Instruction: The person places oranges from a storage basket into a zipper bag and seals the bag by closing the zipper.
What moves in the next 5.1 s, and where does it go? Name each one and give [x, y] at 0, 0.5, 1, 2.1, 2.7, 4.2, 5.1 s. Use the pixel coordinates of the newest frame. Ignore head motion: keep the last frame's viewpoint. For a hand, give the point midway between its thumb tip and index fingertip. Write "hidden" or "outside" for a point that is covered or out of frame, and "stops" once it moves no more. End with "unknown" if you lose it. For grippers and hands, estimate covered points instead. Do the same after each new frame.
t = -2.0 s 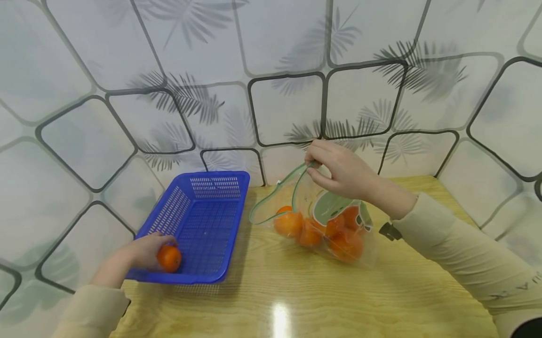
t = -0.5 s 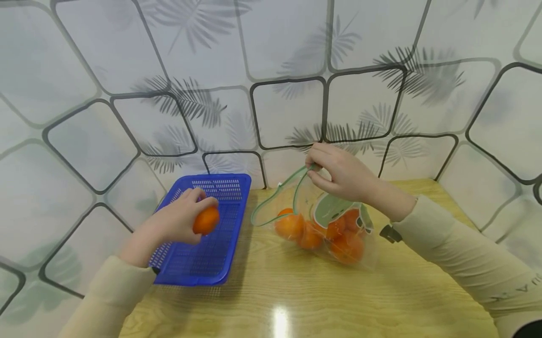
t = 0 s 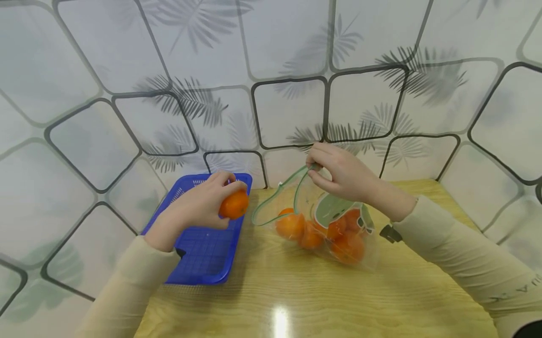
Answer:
orange: [235, 204] [251, 195] [265, 193] [291, 201] [295, 199] [313, 195] [307, 194]
clear zipper bag with green dinosaur print, containing oranges: [322, 217] [322, 217] [322, 217] [322, 217] [322, 216] [321, 214] [309, 218]
left hand: [236, 206] [254, 197] [268, 194] [281, 196] [290, 213] [291, 190] [286, 174]

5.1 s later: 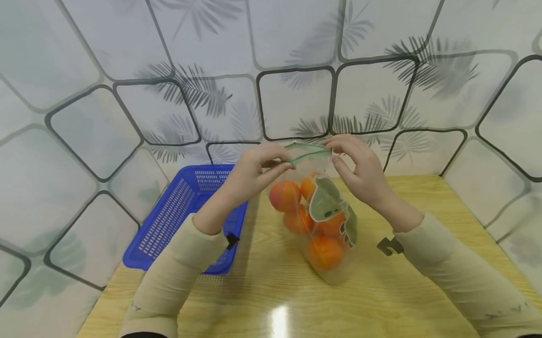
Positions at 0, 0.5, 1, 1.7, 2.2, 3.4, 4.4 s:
orange: [313, 188] [311, 197] [324, 207] [322, 216] [323, 222] stops
clear zipper bag with green dinosaur print, containing oranges: [315, 212] [307, 218] [303, 219] [299, 218] [302, 217] [299, 208] [300, 209]
left hand: [292, 167] [287, 169] [275, 168] [250, 159] [249, 155] [242, 149] [239, 156]
right hand: [329, 152] [318, 155] [327, 157] [342, 159] [349, 157] [355, 149] [354, 155]

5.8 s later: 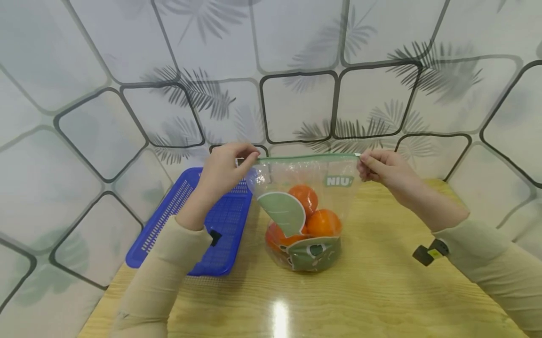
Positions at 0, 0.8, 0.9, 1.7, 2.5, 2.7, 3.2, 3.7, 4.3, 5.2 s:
left hand: [258, 154] [319, 151] [323, 151] [356, 155] [358, 157] [357, 157] [354, 157] [346, 158] [332, 160] [298, 161]

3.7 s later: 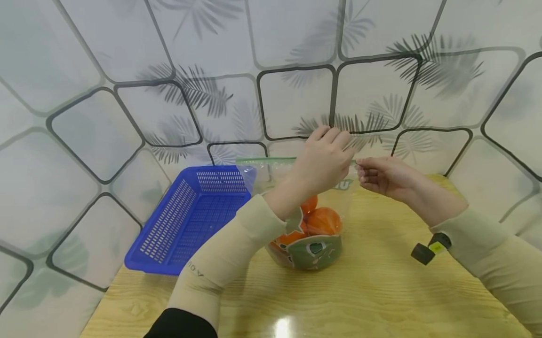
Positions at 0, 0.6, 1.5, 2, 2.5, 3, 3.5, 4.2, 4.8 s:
left hand: [346, 154] [331, 156] [297, 157] [279, 162] [257, 162] [245, 164] [244, 159] [246, 159] [262, 183]
right hand: [356, 164] [356, 163] [360, 162] [360, 163] [362, 164] [362, 164] [361, 164] [355, 168] [341, 186]

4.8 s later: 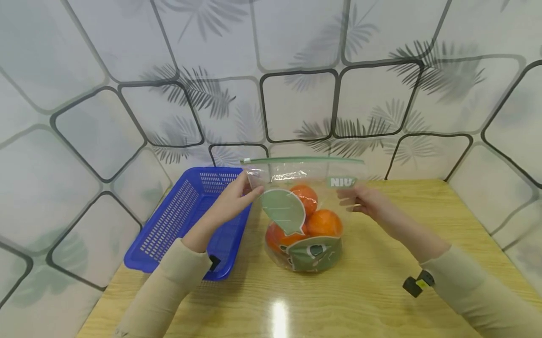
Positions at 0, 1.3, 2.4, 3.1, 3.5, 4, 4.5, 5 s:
orange: [324, 226] [324, 224] [330, 235] [327, 230] [326, 229] [328, 222] [325, 214] [324, 213]
clear zipper bag with green dinosaur print, containing oranges: [304, 214] [304, 215] [308, 235] [307, 238] [307, 237] [307, 235] stops
left hand: [263, 184] [282, 214] [279, 226] [267, 227] [279, 230] [290, 240] stops
right hand: [342, 189] [334, 206] [334, 217] [332, 214] [336, 216] [336, 211] [323, 225] [322, 227]

